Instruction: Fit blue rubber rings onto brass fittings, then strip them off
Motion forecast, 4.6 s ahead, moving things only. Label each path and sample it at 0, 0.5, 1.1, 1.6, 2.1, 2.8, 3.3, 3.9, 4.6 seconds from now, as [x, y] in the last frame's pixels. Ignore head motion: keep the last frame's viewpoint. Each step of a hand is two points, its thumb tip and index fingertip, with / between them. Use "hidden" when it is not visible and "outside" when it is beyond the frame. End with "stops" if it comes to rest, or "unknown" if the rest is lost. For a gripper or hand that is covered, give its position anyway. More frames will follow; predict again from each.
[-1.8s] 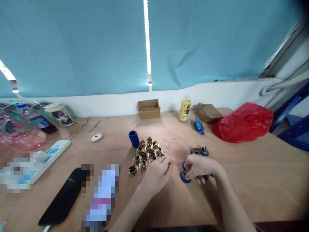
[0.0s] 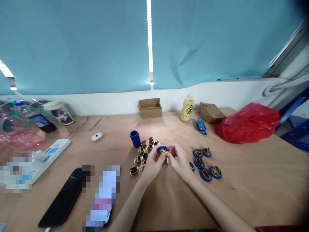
blue rubber ring: [163, 150] [162, 150] [162, 150] [159, 148] [163, 151] [164, 152] [143, 142] [134, 134] [134, 133]
brass fitting: [163, 152] [162, 152] [162, 152] [159, 151] [163, 152] [167, 151] [168, 145] [167, 148] [166, 148]
left hand: [166, 152]/[166, 148] [166, 152]/[165, 148] [164, 151]/[164, 146] [161, 149]/[160, 145] [162, 150]/[164, 143] [164, 150]/[165, 144] [148, 145]/[141, 135] [138, 132]/[132, 124] [166, 148]/[167, 144]
right hand: [167, 152]/[166, 152] [167, 153]/[167, 154] [167, 153]/[166, 154] [167, 154]/[163, 151] [165, 148]/[166, 152] [168, 148]/[171, 152] [170, 145]/[175, 150] [167, 147]/[173, 152] [162, 153]/[169, 155]

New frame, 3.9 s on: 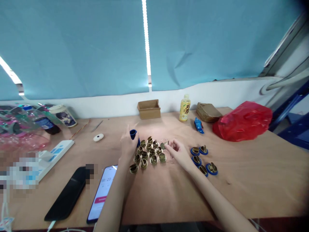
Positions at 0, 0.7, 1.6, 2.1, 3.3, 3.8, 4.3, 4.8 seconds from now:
brass fitting: [164, 146] [163, 146] [149, 141] [160, 150] [135, 179] [129, 177] stops
blue rubber ring: [185, 163] [185, 163] [185, 163] [185, 163] [185, 163] [185, 163] [185, 163] [173, 156]
brass fitting: [187, 162] [187, 162] [187, 162] [187, 162] [187, 162] [187, 162] [187, 162] [174, 153]
left hand: [137, 132]/[131, 124] [164, 146]/[165, 142] [150, 139]/[149, 138] [164, 152]/[164, 147] [136, 181]/[137, 174] [132, 178]/[132, 171] [153, 168]/[155, 166] [171, 151]/[172, 148]
right hand: [164, 144]/[170, 149] [160, 151]/[167, 152] [169, 145]/[171, 150] [171, 148]/[171, 150] [169, 150]/[169, 154] [169, 150]/[169, 154] [188, 140]/[191, 145] [176, 152]/[178, 157]

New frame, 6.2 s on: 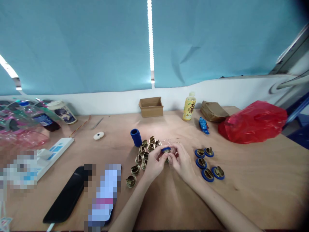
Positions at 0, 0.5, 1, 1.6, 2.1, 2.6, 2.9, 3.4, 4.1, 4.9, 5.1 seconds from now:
blue rubber ring: [166, 150] [168, 150] [168, 149] [166, 149] [166, 149] [166, 150] [168, 150] [154, 142] [134, 131] stops
brass fitting: [167, 151] [168, 151] [168, 148] [166, 147] [166, 145] [167, 150] [168, 150] [173, 144] [173, 144] [169, 148] [170, 148]
left hand: [168, 153]/[170, 147] [168, 152]/[171, 145] [163, 151]/[167, 147] [161, 152]/[162, 149] [165, 151]/[163, 148] [164, 149]/[162, 147] [171, 154]/[167, 144] [156, 144]/[153, 137] [137, 131]/[132, 125] [169, 145]/[168, 141] [171, 146]/[168, 142]
right hand: [172, 153]/[169, 149] [173, 152]/[170, 150] [170, 152]/[169, 149] [168, 153]/[168, 148] [169, 150]/[172, 152] [171, 148]/[170, 144] [172, 148]/[172, 146] [175, 145]/[177, 144] [176, 145]/[176, 144] [170, 154]/[167, 150] [169, 154]/[167, 149]

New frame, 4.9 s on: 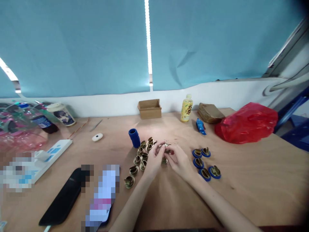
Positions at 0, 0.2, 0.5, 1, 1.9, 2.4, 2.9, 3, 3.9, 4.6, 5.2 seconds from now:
brass fitting: [167, 148] [167, 148] [166, 147] [165, 148] [164, 149] [162, 148] [164, 187] [157, 189] [141, 174] [139, 175] [139, 175]
blue rubber ring: [205, 175] [205, 175] [205, 175] [205, 175] [205, 175] [205, 175] [205, 175] [205, 175] [205, 175] [185, 168] [162, 146]
brass fitting: [205, 173] [205, 173] [205, 173] [205, 173] [205, 173] [205, 173] [205, 173] [205, 173] [205, 173] [186, 166] [163, 148]
left hand: [167, 145]/[165, 141] [169, 146]/[166, 142] [167, 145]/[165, 142] [167, 148]/[166, 145] [163, 145]/[163, 144] [161, 146]/[161, 143] [164, 189]/[168, 182] [156, 192]/[159, 184] [142, 182]/[146, 179] [176, 177]/[174, 167] [165, 149]/[165, 141]
right hand: [167, 154]/[165, 150] [167, 154]/[165, 149] [165, 154]/[166, 152] [166, 155]/[165, 156] [170, 153]/[172, 160] [171, 150]/[170, 153] [170, 151]/[169, 150] [168, 152]/[167, 152] [197, 144]/[197, 148] [189, 164]/[191, 170] [169, 152]/[165, 144]

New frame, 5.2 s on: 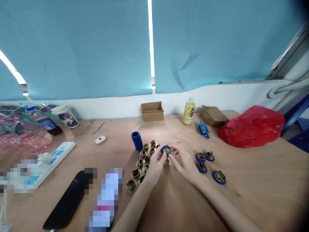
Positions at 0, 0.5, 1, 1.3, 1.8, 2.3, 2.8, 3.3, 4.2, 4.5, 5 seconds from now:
blue rubber ring: [166, 150] [168, 153] [168, 153] [168, 152] [169, 155] [169, 155] [166, 153] [166, 153] [135, 135] stops
brass fitting: [167, 152] [169, 156] [169, 155] [169, 155] [169, 158] [169, 159] [167, 151] [169, 153] [171, 150] stops
left hand: [168, 153]/[168, 144] [174, 159]/[172, 146] [174, 159]/[171, 149] [173, 159]/[172, 149] [175, 161]/[174, 151] [174, 163]/[174, 151] [169, 155]/[170, 147] [167, 151]/[168, 146] [141, 136]/[132, 128] [139, 134]/[133, 127] [150, 139]/[147, 133]
right hand: [173, 156]/[169, 148] [173, 155]/[171, 151] [174, 155]/[171, 150] [175, 155]/[171, 150] [175, 156]/[173, 155] [175, 157]/[173, 158] [174, 153]/[174, 152] [170, 153]/[174, 157] [172, 150]/[179, 154] [172, 151]/[178, 155] [170, 152]/[178, 154]

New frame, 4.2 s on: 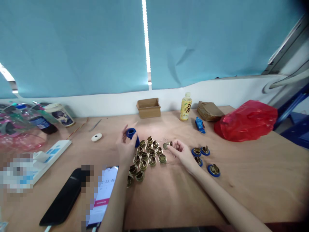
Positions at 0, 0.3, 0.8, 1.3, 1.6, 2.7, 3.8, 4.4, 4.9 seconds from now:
brass fitting: [166, 146] [166, 146] [167, 144] [163, 149] [164, 150] [160, 179] [152, 175] [152, 175] hidden
blue rubber ring: [198, 162] [198, 162] [198, 162] [198, 162] [198, 162] [198, 162] [168, 146] stops
brass fitting: [198, 160] [198, 160] [198, 160] [198, 160] [198, 160] [198, 160] [168, 148] [167, 148] [167, 151]
left hand: [136, 133]/[128, 125] [135, 131]/[128, 124] [146, 135]/[143, 129] [164, 147]/[166, 144] [168, 151]/[169, 147] [161, 182]/[164, 176] [168, 141]/[171, 140] [169, 150]/[170, 141] [174, 157]/[171, 144]
right hand: [168, 145]/[174, 149] [167, 146]/[174, 150] [166, 148]/[173, 149] [164, 150]/[168, 154] [165, 151]/[171, 157] [173, 148]/[171, 148] [170, 147]/[167, 146] [171, 149]/[169, 144] [171, 149]/[170, 146]

